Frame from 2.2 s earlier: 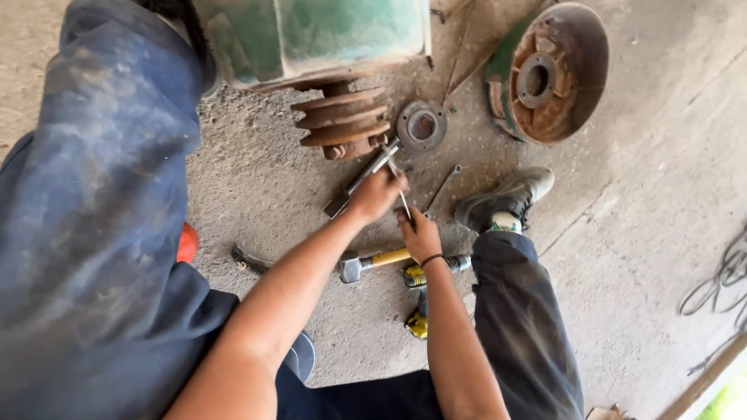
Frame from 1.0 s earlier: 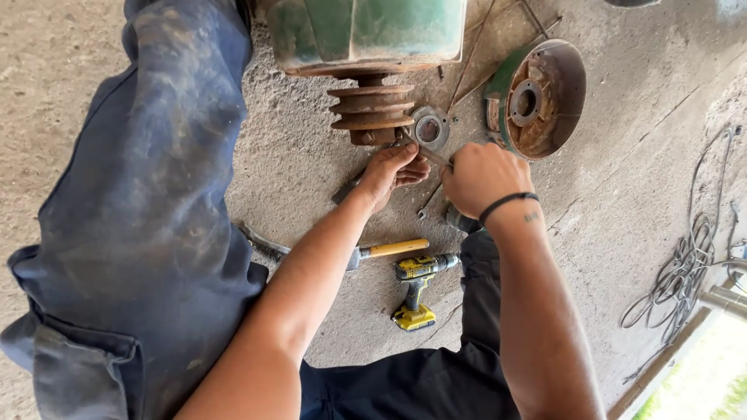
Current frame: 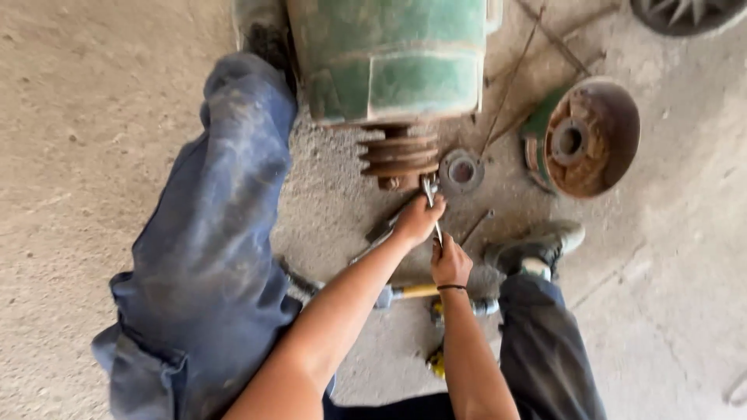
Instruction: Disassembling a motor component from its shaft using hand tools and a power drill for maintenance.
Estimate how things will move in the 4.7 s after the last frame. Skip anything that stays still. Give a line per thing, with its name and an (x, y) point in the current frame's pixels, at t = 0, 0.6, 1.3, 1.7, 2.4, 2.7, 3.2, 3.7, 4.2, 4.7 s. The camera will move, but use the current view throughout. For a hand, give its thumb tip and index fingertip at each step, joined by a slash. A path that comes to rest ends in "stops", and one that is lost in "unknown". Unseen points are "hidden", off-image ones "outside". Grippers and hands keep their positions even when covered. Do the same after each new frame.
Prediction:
large silver combination wrench: (434, 216) (435, 215) (431, 238) (443, 220) (435, 223) (461, 223) (447, 212) (452, 210) (443, 228) (385, 221)
left hand: (441, 198)/(439, 202) (435, 202)/(434, 205) (435, 208)/(435, 219) (435, 196)/(443, 217) (441, 205)/(452, 212) (444, 244)/(440, 246) (430, 225)/(425, 214) (438, 198)/(440, 204) (444, 206)/(440, 210) (407, 209)/(403, 216)
right hand: (436, 240)/(442, 230) (434, 228)/(437, 227) (429, 269)/(432, 259) (455, 238)/(456, 236) (441, 257)/(444, 242) (461, 241)/(465, 241) (447, 230)/(452, 229) (459, 227)/(464, 227) (443, 257)/(450, 266) (358, 260)/(361, 254)

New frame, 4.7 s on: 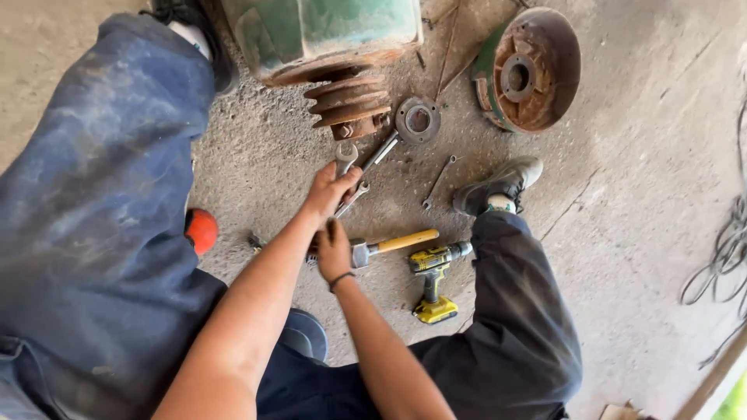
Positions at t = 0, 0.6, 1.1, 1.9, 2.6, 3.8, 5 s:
large silver combination wrench: (340, 184) (330, 179) (331, 176) (331, 179) (354, 183) (358, 176) (373, 190)
green electric motor: (323, 33) (323, 33) (323, 33) (323, 33) (313, 24) (339, 13) (339, 13)
rusty grooved pulley: (348, 105) (348, 105) (348, 105) (348, 105) (380, 105) (440, 99) (440, 99)
left hand: (358, 168)/(356, 176) (362, 168)/(349, 180) (359, 168)/(339, 178) (347, 153)/(342, 178) (363, 147)/(363, 181) (375, 138)/(375, 171) unknown
right hand: (319, 228)/(324, 222) (303, 204)/(306, 192) (303, 202)/(302, 197) (315, 201)/(301, 192) (354, 196)/(328, 206) (347, 196)/(334, 201) (384, 195)/(367, 227)

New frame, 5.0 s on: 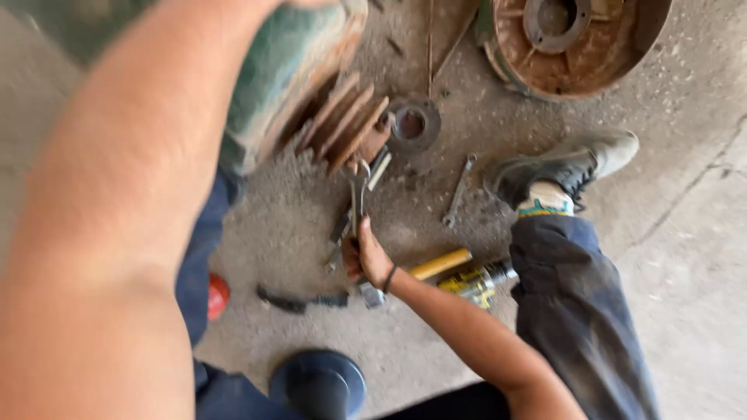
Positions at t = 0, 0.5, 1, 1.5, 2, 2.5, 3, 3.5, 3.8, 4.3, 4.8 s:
large silver combination wrench: (357, 213) (362, 231) (385, 217) (421, 222) (405, 208) (406, 205) (391, 205) (403, 202) (399, 197) (411, 208) (398, 194)
small sledgehammer with yellow handle: (420, 274) (420, 274) (420, 274) (420, 274) (420, 274) (420, 274) (398, 273) (371, 305) (346, 375) (425, 350) (450, 327)
rusty grooved pulley: (345, 125) (345, 125) (345, 125) (345, 125) (341, 130) (334, 143) stops
right hand: (371, 219)/(360, 258) (372, 233)/(365, 274) (392, 220)/(393, 259) (427, 261)/(446, 211) (397, 245)/(418, 209) (396, 232)/(417, 198) (429, 276)/(434, 252) (379, 320)/(391, 308) (352, 385)/(375, 374) (414, 367)/(429, 355) (434, 350)/(457, 335)

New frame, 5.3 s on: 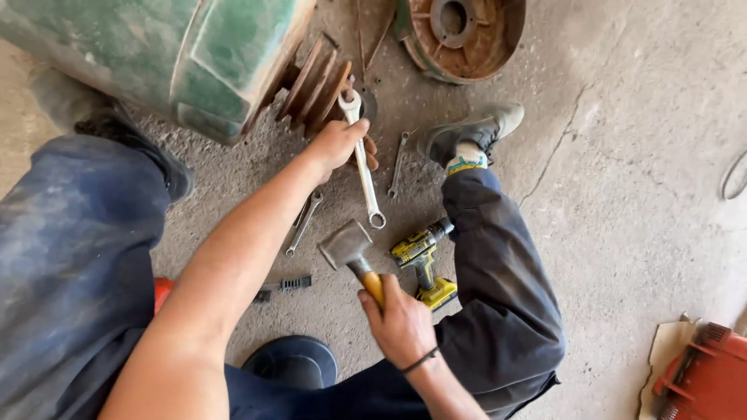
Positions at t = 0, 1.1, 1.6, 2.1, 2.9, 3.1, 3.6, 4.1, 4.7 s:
large silver combination wrench: (363, 161) (372, 158) (380, 155) (367, 154) (382, 138) (378, 154) (380, 153) (394, 137) (385, 148)
small sledgehammer with yellow handle: (368, 278) (340, 347) (417, 250) (446, 214) (404, 263) (427, 245) (416, 282) (448, 199) (436, 246)
left hand: (364, 126)/(373, 153) (369, 119)/(379, 145) (371, 113)/(382, 140) (371, 123)/(381, 149) (373, 112)/(386, 137) (368, 116)/(380, 139) (371, 121)/(384, 145) (369, 111)/(387, 135) (368, 113)/(387, 136)
right hand: (363, 299)/(381, 293) (372, 355)/(368, 334) (412, 286)/(418, 277) (452, 258)/(457, 256) (405, 299)/(422, 292) (426, 276)/(436, 269) (425, 311)/(433, 301) (457, 241)/(461, 239) (438, 276)/(451, 264)

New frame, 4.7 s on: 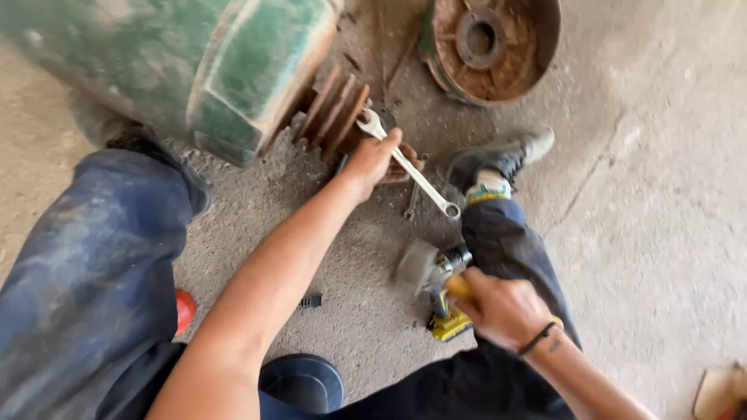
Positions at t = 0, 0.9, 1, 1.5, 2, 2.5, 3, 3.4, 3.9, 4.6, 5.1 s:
large silver combination wrench: (409, 167) (411, 157) (412, 159) (436, 182) (415, 205) stops
small sledgehammer with yellow handle: (454, 283) (306, 285) (359, 273) stops
medium silver combination wrench: (314, 239) (314, 239) (314, 239) (314, 239) (314, 239) (314, 239) (314, 239) (314, 239) (314, 239) (314, 239) (333, 239)
green electric motor: (175, 58) (175, 58) (175, 58) (175, 58) (171, 2) (180, 11) (208, 49) (208, 58) (178, 32) stops
rusty grooved pulley: (334, 113) (334, 113) (334, 113) (334, 113) (350, 88) (336, 95) (311, 175) (307, 176) (315, 183) (305, 189) (305, 189)
left hand: (394, 129)/(412, 153) (393, 136)/(409, 136) (396, 140)/(414, 141) (438, 186)/(441, 179) (371, 63)/(368, 54) (376, 90)/(355, 92) (350, 174)/(330, 169) (346, 174)/(336, 168) (321, 205)/(329, 185) outside/(15, 403) (192, 378)/(217, 339)
right hand: (456, 301)/(470, 289) (374, 265)/(384, 258) (411, 235)/(420, 228) (424, 216)/(435, 207) (394, 76)/(386, 87) (366, 95)/(350, 94) (332, 170)/(316, 153) (341, 167)/(328, 142) (348, 169)/(339, 137) (335, 225)/(343, 222) (329, 240)/(337, 239)

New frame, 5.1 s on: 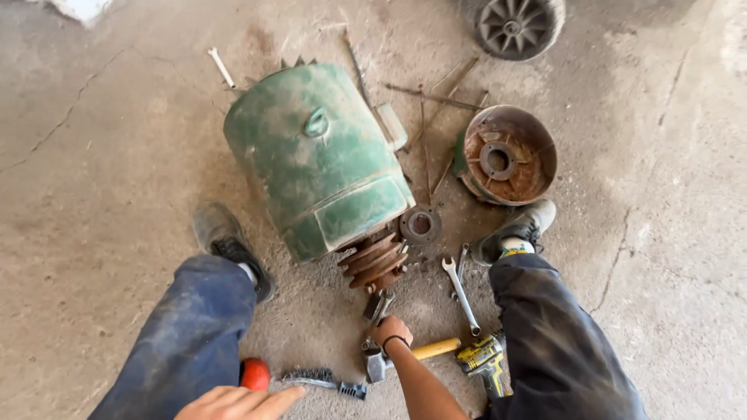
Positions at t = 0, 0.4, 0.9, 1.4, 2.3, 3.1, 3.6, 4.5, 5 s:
medium silver combination wrench: (379, 320) (391, 296) (390, 313) (381, 309) (401, 295) (412, 248) (399, 268) (389, 292) (383, 291)
rusty grooved pulley: (373, 260) (373, 260) (373, 260) (373, 260) (357, 259) stops
left hand: (272, 419)/(295, 385) outside/(284, 407) (388, 290)/(379, 290) (375, 296)/(375, 286) (384, 254)/(384, 247) (380, 258)/(382, 252) (378, 269)/(389, 263) stops
right hand: (371, 328)/(378, 329) (388, 305)/(379, 298) (374, 317)/(366, 315) (359, 306)/(356, 306) (402, 290)/(400, 321) (433, 224)/(444, 246) (428, 301)/(396, 306) (382, 318)/(384, 296) (376, 310)/(364, 306)

